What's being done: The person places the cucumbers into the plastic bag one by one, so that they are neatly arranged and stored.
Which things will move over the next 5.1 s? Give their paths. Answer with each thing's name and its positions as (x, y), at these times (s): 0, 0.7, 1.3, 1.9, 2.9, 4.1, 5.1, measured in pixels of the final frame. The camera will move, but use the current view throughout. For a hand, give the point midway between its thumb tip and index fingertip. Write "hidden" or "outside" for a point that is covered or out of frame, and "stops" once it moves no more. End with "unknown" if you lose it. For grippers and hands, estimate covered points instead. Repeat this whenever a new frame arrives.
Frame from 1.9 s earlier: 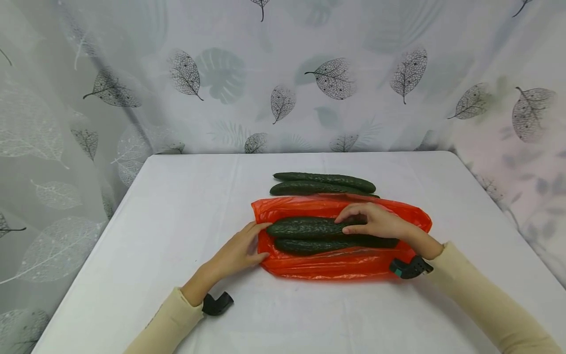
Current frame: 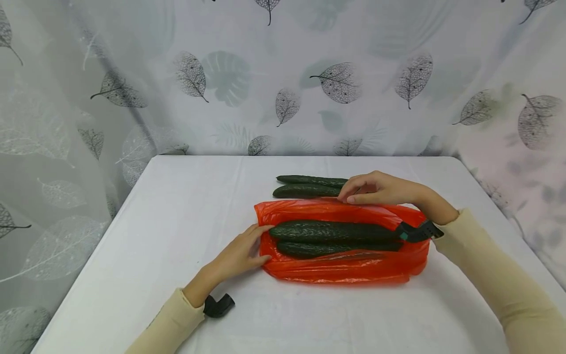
straight tapered cucumber: (328, 182) (328, 182) (328, 182) (328, 182) (329, 184) (336, 173) (343, 176)
right hand: (348, 203) (345, 183) (344, 172) (338, 169) (334, 183) (342, 173) (349, 174)

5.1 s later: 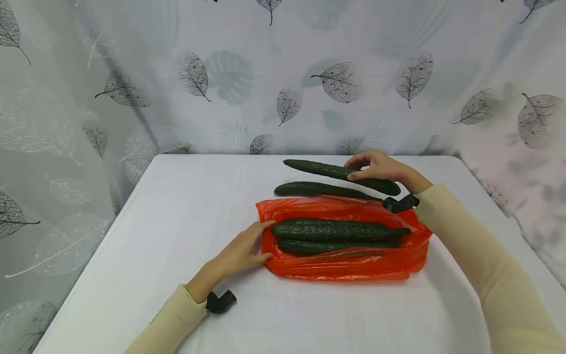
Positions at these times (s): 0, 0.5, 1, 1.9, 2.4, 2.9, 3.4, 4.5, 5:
straight tapered cucumber: (343, 174) (341, 183) (342, 199) (340, 217) (340, 216) (339, 211) (338, 212) stops
right hand: (350, 173) (349, 181) (351, 199) (348, 215) (349, 213) (346, 211) (346, 210) (347, 212) (351, 216)

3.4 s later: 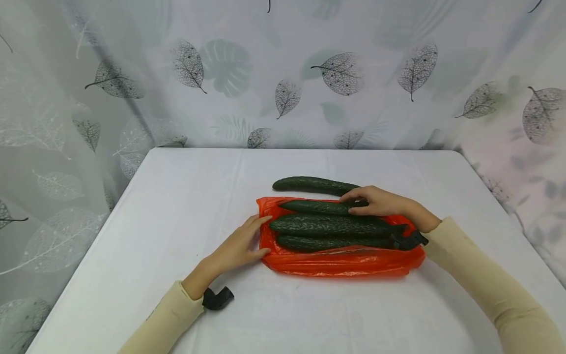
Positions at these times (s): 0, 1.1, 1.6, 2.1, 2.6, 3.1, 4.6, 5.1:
straight tapered cucumber: (338, 208) (338, 208) (336, 213) (335, 227) (339, 238) (340, 252) (348, 266) (348, 266)
right hand: (346, 207) (346, 209) (350, 213) (354, 228) (354, 238) (355, 252) (360, 253) (359, 239)

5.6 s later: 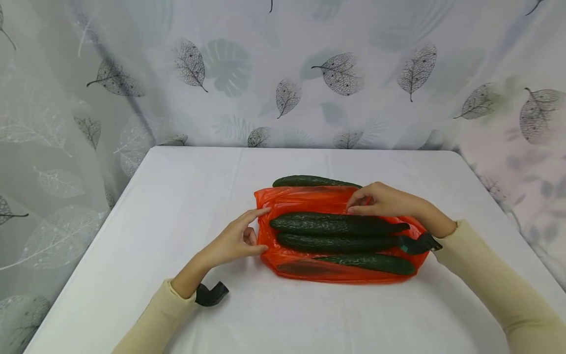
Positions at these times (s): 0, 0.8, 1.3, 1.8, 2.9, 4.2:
slim curved cucumber: (325, 182) (325, 182) (325, 182) (326, 182) (328, 180) (344, 182)
right hand: (352, 214) (348, 185) (341, 182) (340, 185) (339, 182) (358, 186)

